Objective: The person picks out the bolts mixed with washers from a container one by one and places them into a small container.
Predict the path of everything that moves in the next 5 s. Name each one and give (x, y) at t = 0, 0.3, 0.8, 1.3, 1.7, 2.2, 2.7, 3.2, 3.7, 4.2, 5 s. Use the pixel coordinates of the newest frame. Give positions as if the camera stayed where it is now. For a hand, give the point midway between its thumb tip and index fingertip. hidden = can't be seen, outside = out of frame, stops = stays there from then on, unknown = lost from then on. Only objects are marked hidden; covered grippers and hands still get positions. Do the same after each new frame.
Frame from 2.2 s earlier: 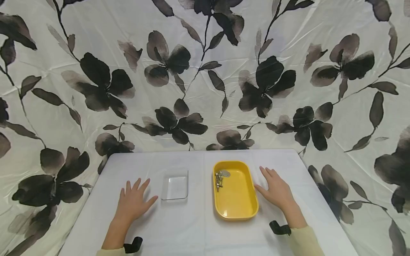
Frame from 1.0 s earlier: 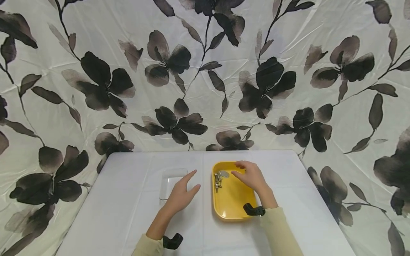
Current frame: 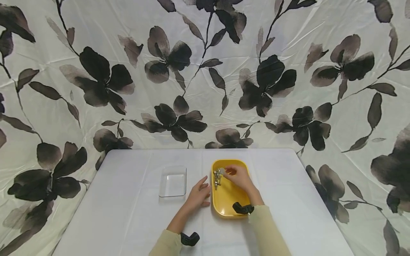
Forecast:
short silver bolt: hidden hidden hidden hidden hidden (219, 174) (220, 169) (215, 161) (204, 160) (193, 164) (180, 171)
left hand: (203, 180) (206, 182) (207, 183) (207, 183) (207, 183) (207, 183) (207, 183) (200, 179) (173, 165) (152, 165) (157, 174)
right hand: (218, 171) (217, 173) (215, 174) (212, 177) (213, 176) (214, 176) (216, 169) (211, 162) (200, 162) (189, 164) (176, 171)

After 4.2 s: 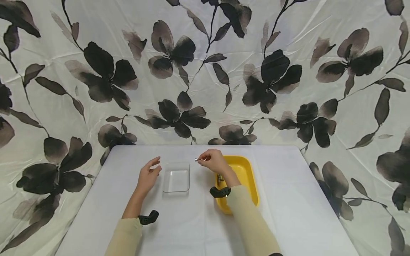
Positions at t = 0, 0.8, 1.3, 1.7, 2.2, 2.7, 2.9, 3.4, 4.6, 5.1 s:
short silver bolt: (197, 160) (183, 167) (178, 171) (174, 172) (175, 174) (177, 180) stops
left hand: (156, 161) (160, 170) (160, 170) (161, 172) (162, 172) (162, 172) (162, 172) (160, 170) (187, 167) (200, 173)
right hand: (193, 161) (180, 167) (175, 171) (171, 172) (172, 172) (172, 172) (172, 171) (177, 167) (211, 162) (215, 167)

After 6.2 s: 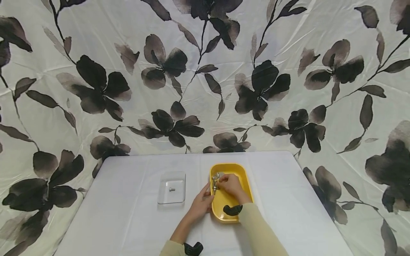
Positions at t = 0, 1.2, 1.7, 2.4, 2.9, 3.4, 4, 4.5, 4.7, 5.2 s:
long thin silver bolt: hidden (216, 180) (215, 173) (208, 164) (196, 163) (185, 166) (177, 171) (173, 177) (171, 178) (168, 182)
left hand: (205, 188) (206, 188) (205, 187) (204, 188) (182, 179) (161, 177) (155, 182) stops
right hand: (212, 182) (213, 180) (212, 174) (205, 165) (193, 165) (181, 166) (174, 172) (171, 177) (169, 179) (166, 181)

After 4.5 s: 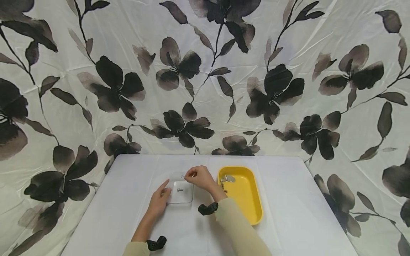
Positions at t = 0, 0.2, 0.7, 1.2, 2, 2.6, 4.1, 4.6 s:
long thin silver bolt: (183, 177) (181, 178) (178, 182) (187, 202) stops
left hand: (165, 183) (165, 183) (164, 183) (164, 183) (163, 183) (163, 181) (201, 179) (211, 185)
right hand: (180, 177) (178, 178) (175, 180) (176, 181) (189, 170) (204, 166) (220, 182) (220, 186)

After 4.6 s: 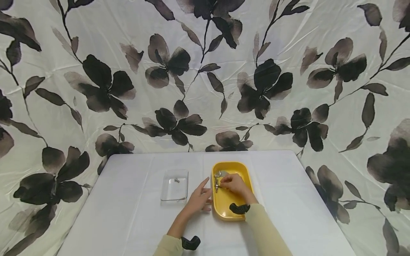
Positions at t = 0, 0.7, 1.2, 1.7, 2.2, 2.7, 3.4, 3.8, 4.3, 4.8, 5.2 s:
short silver bolt: (219, 186) (219, 186) (218, 185) (218, 184) (217, 175) (208, 168) (190, 168) (183, 171) (177, 174) (173, 178) (172, 180)
left hand: (205, 182) (209, 187) (209, 187) (209, 187) (205, 178) (175, 167) (153, 173) (155, 180) (159, 181) stops
right hand: (214, 182) (214, 185) (213, 185) (214, 184) (212, 176) (204, 169) (186, 169) (179, 171) (174, 174) (171, 178) (169, 180)

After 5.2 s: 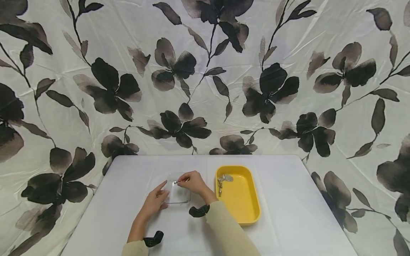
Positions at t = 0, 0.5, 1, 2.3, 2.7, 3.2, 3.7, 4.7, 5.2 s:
short silver bolt: (176, 182) (174, 193) stops
left hand: (163, 185) (163, 185) (163, 185) (190, 178) (200, 180) (208, 185) (213, 189) stops
right hand: (173, 182) (174, 181) (176, 179) (213, 171) (215, 177) (216, 181) (214, 183) (218, 181) (218, 182)

